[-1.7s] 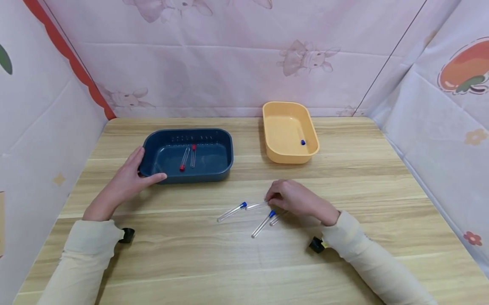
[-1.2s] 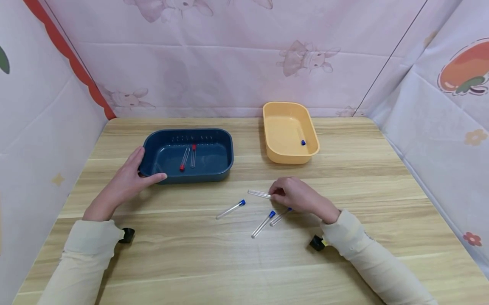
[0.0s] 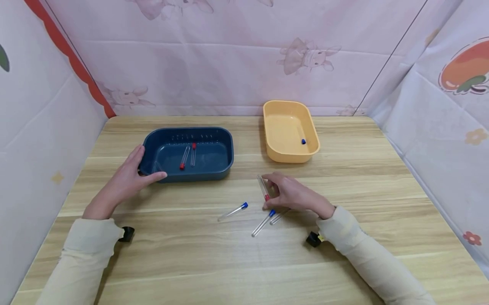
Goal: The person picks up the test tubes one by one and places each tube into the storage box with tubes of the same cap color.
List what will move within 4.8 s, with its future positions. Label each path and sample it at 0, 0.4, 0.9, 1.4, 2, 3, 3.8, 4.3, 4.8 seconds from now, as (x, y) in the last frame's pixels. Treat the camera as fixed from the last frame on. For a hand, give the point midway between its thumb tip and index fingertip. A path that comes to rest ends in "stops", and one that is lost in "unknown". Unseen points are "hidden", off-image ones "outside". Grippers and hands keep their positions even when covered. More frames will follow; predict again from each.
red-capped test tube: (264, 188) (263, 188) (264, 188) (264, 188) (257, 181) (230, 154) (210, 143) (204, 145) (202, 150)
right hand: (259, 191) (258, 189) (256, 189) (257, 189) (250, 182) (225, 156) (203, 141) (197, 144) (196, 146)

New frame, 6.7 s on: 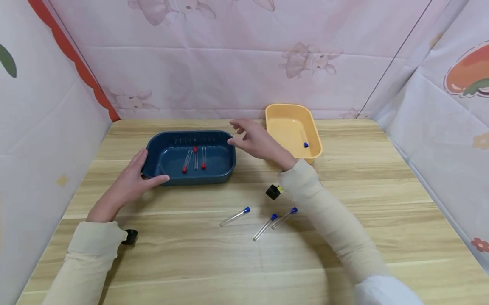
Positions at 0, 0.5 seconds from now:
right hand: (226, 132) (260, 132)

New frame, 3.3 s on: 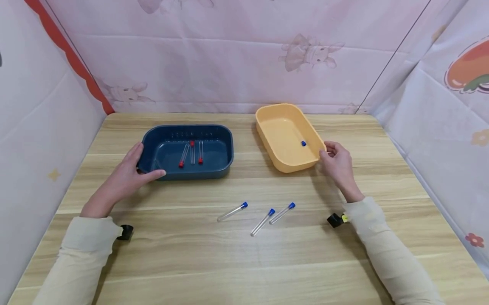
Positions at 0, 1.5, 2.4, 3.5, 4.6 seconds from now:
yellow storage box: (290, 138) (292, 155) stops
right hand: (319, 146) (325, 142) (320, 131) (322, 156) (321, 153)

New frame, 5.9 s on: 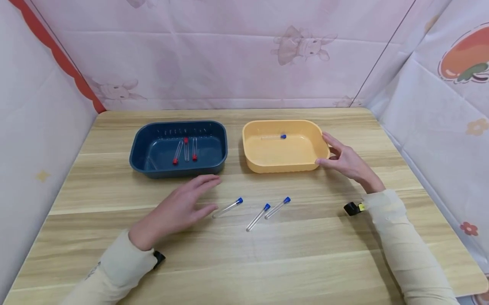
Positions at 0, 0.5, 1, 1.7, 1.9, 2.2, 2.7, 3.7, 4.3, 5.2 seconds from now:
blue-capped test tube: (228, 208) (228, 208) (229, 207) (229, 207) (229, 207) (226, 207) (224, 207) (225, 207) (248, 187) (276, 149)
left hand: (217, 194) (227, 201) (229, 202) (232, 202) (231, 201) (232, 201) (227, 209) (227, 208) (250, 188) (276, 149)

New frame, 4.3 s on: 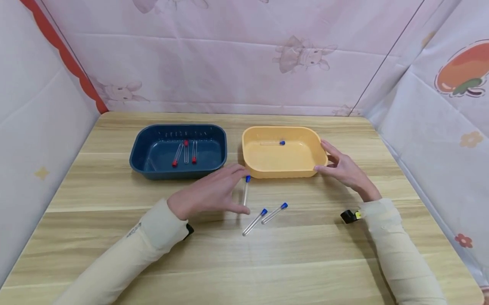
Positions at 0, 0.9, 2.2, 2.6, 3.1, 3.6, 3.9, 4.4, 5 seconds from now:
blue-capped test tube: (246, 191) (275, 154) (293, 152) (295, 154) stops
left hand: (247, 192) (275, 155) (293, 154) (292, 157) (292, 156) (292, 150) (290, 148) (280, 156) (268, 174)

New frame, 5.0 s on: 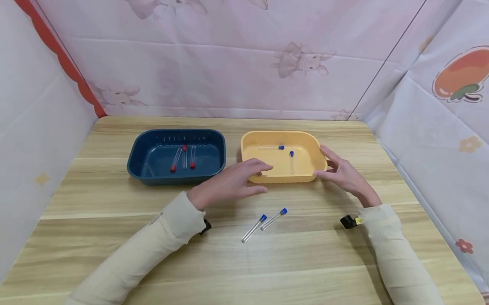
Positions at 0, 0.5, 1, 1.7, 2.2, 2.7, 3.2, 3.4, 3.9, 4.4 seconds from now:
left hand: (267, 180) (256, 200) (252, 214) (254, 225) (255, 227) (254, 229) (256, 229) (257, 229) (255, 232) (252, 230)

